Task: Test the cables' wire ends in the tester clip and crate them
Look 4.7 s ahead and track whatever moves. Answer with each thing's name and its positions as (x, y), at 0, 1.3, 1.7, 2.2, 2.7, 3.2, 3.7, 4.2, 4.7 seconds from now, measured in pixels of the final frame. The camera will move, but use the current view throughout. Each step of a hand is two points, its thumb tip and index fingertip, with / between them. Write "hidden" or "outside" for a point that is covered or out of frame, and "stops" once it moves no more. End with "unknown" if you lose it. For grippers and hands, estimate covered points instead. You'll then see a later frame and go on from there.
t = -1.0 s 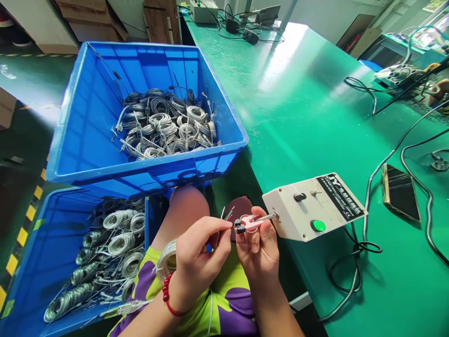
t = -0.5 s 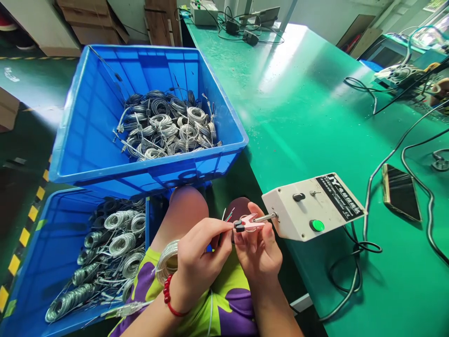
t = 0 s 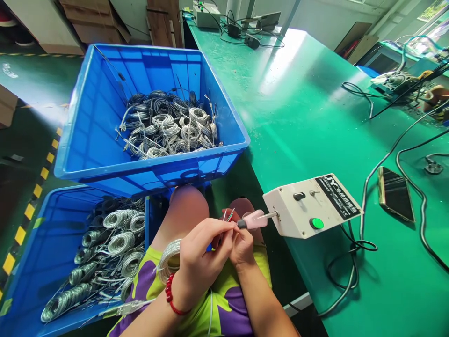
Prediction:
coiled silver cable: (170, 260) (146, 274) (168, 261) (160, 268) (143, 253) (96, 242) (121, 223) stops
left hand: (229, 229)/(236, 230) (184, 234)/(176, 230) (193, 216)/(185, 213) (212, 257)/(199, 218) outside (85, 260)/(81, 252) (110, 223)/(114, 222) (109, 223)/(112, 222) (114, 229)/(116, 229)
right hand: (232, 222)/(224, 213) (188, 230)/(183, 226) (189, 263)/(196, 238) unknown

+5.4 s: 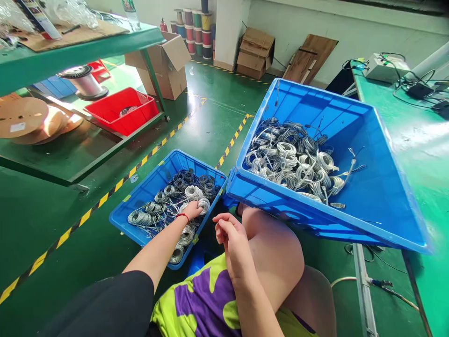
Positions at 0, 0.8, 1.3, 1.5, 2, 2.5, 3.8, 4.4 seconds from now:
left hand: (203, 199)/(202, 197) (208, 198)/(206, 195) (206, 200)/(204, 196) (204, 201)/(203, 198) (200, 201)/(197, 199) (201, 205)/(198, 206) (206, 217)/(203, 215) unknown

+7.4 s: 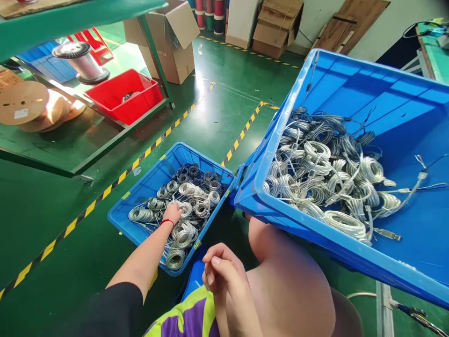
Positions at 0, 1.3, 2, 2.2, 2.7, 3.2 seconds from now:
left hand: (183, 210)/(180, 207) (177, 214)/(174, 210) (181, 255)/(182, 247) (176, 244)/(176, 237) (178, 226)/(178, 219) (180, 249)/(183, 242)
right hand: (209, 256)/(205, 264) (203, 254)/(200, 263) (205, 254)/(202, 263) (206, 255)/(204, 262) (205, 252)/(202, 261) (200, 251)/(196, 260)

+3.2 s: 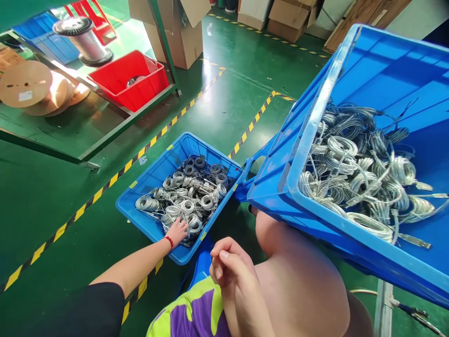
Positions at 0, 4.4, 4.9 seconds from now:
left hand: (186, 238)/(188, 231) (294, 311)/(286, 250) (296, 314)/(291, 253)

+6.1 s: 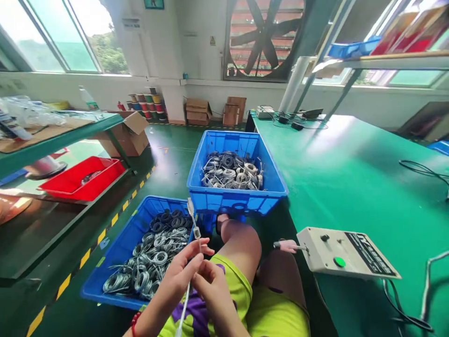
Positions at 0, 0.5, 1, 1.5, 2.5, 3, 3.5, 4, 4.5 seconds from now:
coiled silver cable: (196, 270) (218, 270) (225, 285) (244, 272) (265, 273) (266, 272) (268, 271) (266, 273) (260, 262)
left hand: (201, 251)/(208, 244) (222, 232)/(222, 240) (219, 254)/(221, 266) (260, 241)/(263, 243) (279, 255)/(277, 265) (280, 258)/(277, 268) (278, 253)/(272, 264) (284, 275)/(284, 290) (273, 261)/(274, 265)
right hand: (188, 273)/(192, 282) (231, 264)/(222, 256) (243, 251)/(234, 265) (261, 258)/(254, 258) (283, 256)/(279, 256) (288, 260)/(288, 268) (287, 256)/(282, 259) (292, 263)/(288, 275) (274, 258)/(273, 258)

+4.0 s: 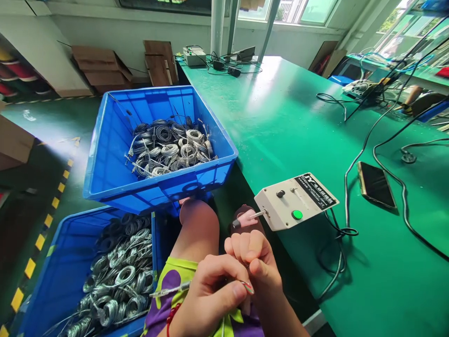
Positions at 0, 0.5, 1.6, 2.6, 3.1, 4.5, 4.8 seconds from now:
coiled silver cable: (226, 288) (216, 274) (222, 247) (214, 245) (214, 244) (214, 269) (215, 267)
left hand: (247, 285)/(251, 294) (233, 260)/(236, 261) (222, 228)/(223, 227) (228, 227)/(230, 230) (229, 227)/(232, 230) (226, 261)/(232, 259) (227, 257)/(234, 258)
right hand: (254, 262)/(252, 264) (232, 262)/(232, 257) (257, 222)/(240, 226) (258, 216)/(248, 218) (249, 222)/(237, 217) (229, 245)/(228, 249) (229, 243)/(229, 247)

